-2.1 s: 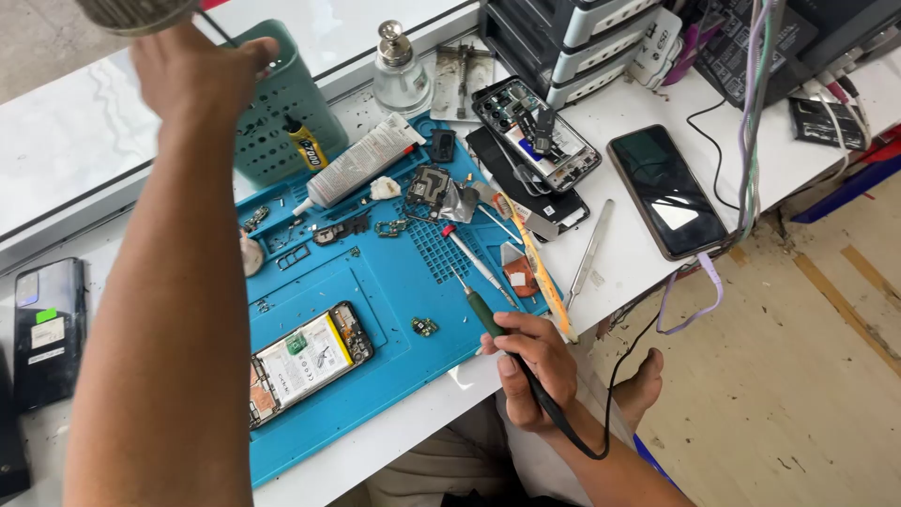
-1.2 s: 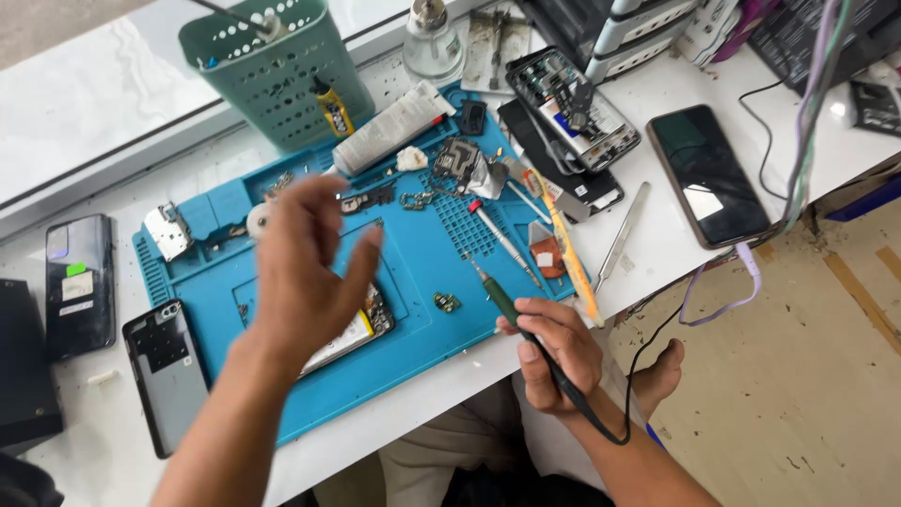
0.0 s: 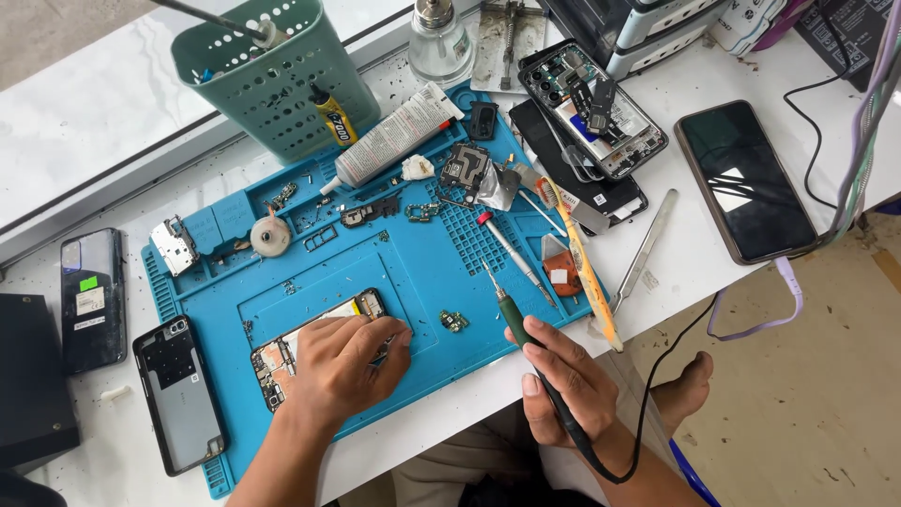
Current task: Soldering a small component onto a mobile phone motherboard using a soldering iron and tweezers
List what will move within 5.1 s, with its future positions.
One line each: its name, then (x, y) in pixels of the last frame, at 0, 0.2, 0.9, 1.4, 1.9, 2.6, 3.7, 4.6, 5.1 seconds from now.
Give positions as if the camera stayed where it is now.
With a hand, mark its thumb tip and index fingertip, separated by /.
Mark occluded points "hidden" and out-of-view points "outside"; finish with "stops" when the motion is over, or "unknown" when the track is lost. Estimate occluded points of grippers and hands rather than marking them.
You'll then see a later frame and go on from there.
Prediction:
green-handled soldering iron: (529, 349) (533, 350) (525, 349) (520, 350) (513, 357) (515, 365) (354, 253) (282, 238) (278, 228)
thin solder wire: hidden hidden hidden hidden hidden outside (172, 106) (127, 123) (109, 139)
left hand: (407, 332)/(401, 329) (419, 344)/(403, 335) (414, 346)/(408, 337) (272, 280)/(274, 269) (186, 291)/(199, 262) (73, 39)/outside (204, 173)/(225, 172) (137, 204)/(159, 209) (134, 231)/(156, 233)
right hand: (536, 376)/(528, 348) (538, 376)/(530, 348) (523, 370)/(522, 342) (518, 370)/(520, 345) (512, 373)/(514, 348) (512, 381)/(513, 350) (365, 290)/(343, 203) (245, 250)/(235, 163) (255, 238)/(238, 164)

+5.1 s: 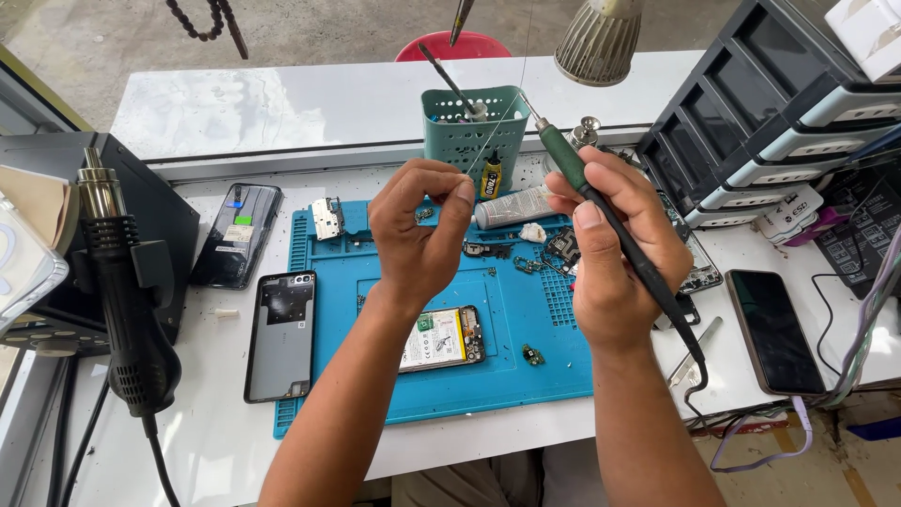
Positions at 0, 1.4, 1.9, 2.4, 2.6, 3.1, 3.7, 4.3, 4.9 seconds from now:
green-handled soldering iron: (598, 208) (615, 234) (679, 312) (666, 339) (674, 347) (656, 351) (627, 346) (647, 356) (617, 348)
thin solder wire: (491, 134) (511, 180) (589, 270) (652, 343) (650, 351) (616, 358) (597, 353) (580, 354) (540, 357)
left hand: (465, 185)/(466, 192) (495, 209)/(499, 210) (553, 290)/(558, 288) (604, 354)/(609, 351) (604, 358)/(601, 362) (576, 376)/(570, 378) (576, 392)/(558, 368) (557, 367)/(525, 361) (556, 384)/(557, 375)
right hand: (590, 208)/(588, 170) (604, 235)/(606, 202) (672, 318)/(671, 290) (657, 350)/(638, 341) (654, 350)/(637, 341) (645, 351)/(628, 346) (624, 346)/(608, 340) (640, 357)/(622, 347) (619, 361)/(607, 352)

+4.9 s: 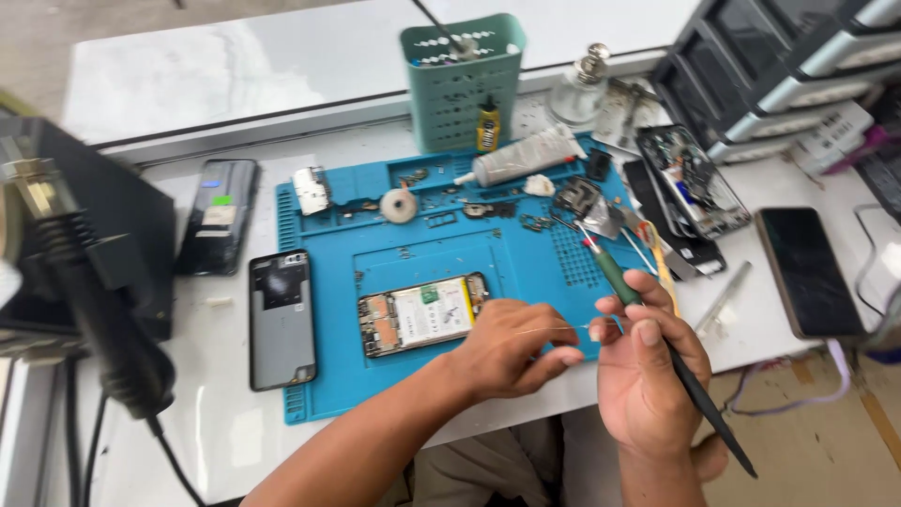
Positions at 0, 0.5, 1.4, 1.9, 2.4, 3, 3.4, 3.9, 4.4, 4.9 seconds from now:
green-handled soldering iron: (642, 314) (599, 317) (598, 318) (599, 319) (592, 320) (594, 321) (595, 321) (597, 324) (617, 328) (674, 351)
thin solder wire: (556, 328) (564, 328) (556, 328) (544, 325) hidden hidden hidden hidden (533, 353) (508, 351)
left hand: (576, 357)/(575, 344) (555, 339)/(563, 320) (552, 332)/(563, 316) (550, 328)/(540, 313) (570, 338)/(574, 321) (573, 342)/(575, 323) (574, 341)/(576, 325) (577, 339)/(577, 323) (589, 340)/(585, 320) (555, 339)/(557, 318)
right hand: (645, 328)/(631, 319) (598, 332)/(590, 318) (601, 331)/(594, 329) (608, 328)/(595, 327) (602, 329)/(587, 325) (605, 330)/(587, 324) (605, 329)/(586, 325) (599, 330)/(589, 327) (613, 332)/(600, 332) (681, 377)/(651, 332)

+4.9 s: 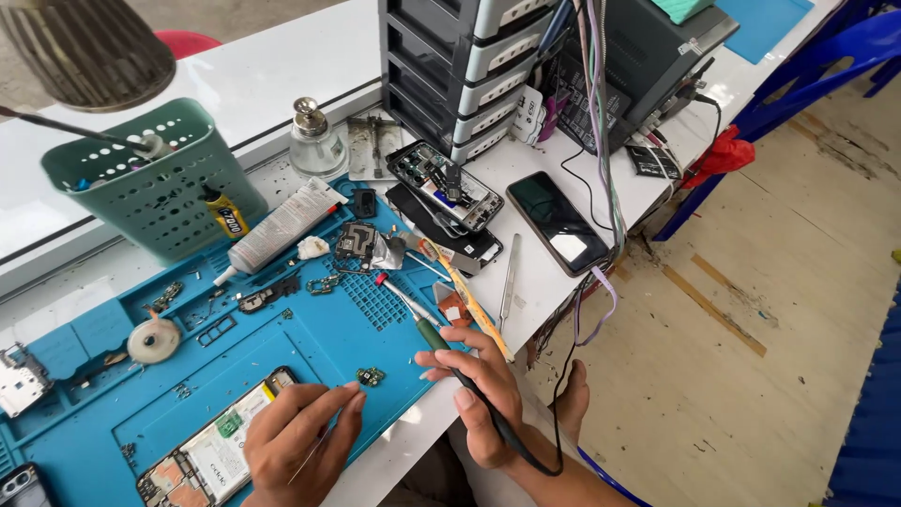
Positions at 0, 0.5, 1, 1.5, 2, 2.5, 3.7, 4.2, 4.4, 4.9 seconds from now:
green-handled soldering iron: (455, 366) (447, 381) (457, 377) (461, 407) (458, 406) (458, 409) (449, 418) stops
thin solder wire: (315, 448) (286, 467) hidden hidden hidden hidden hidden hidden hidden hidden
left hand: (364, 403)/(353, 384) (332, 419)/(322, 403) (326, 400)/(329, 391) (351, 396)/(355, 390) (359, 374)/(363, 369) stops
right hand: (465, 389)/(434, 356) (448, 392)/(453, 374) (442, 380)/(456, 367) (444, 405)/(457, 399) (439, 405)/(448, 397) (439, 404)/(449, 399) (438, 413)/(441, 403) stops

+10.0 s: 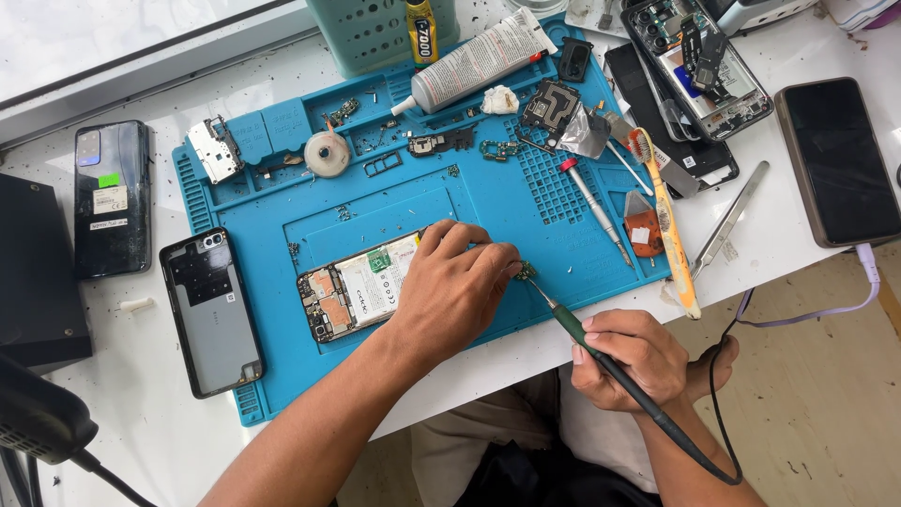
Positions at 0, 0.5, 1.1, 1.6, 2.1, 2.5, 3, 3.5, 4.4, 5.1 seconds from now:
left hand: (511, 265)/(511, 259) (510, 266)/(510, 260) (510, 264)/(510, 259) (512, 265)/(509, 263) (512, 269)/(511, 265) (513, 273)/(514, 269) (514, 279)/(522, 275) stops

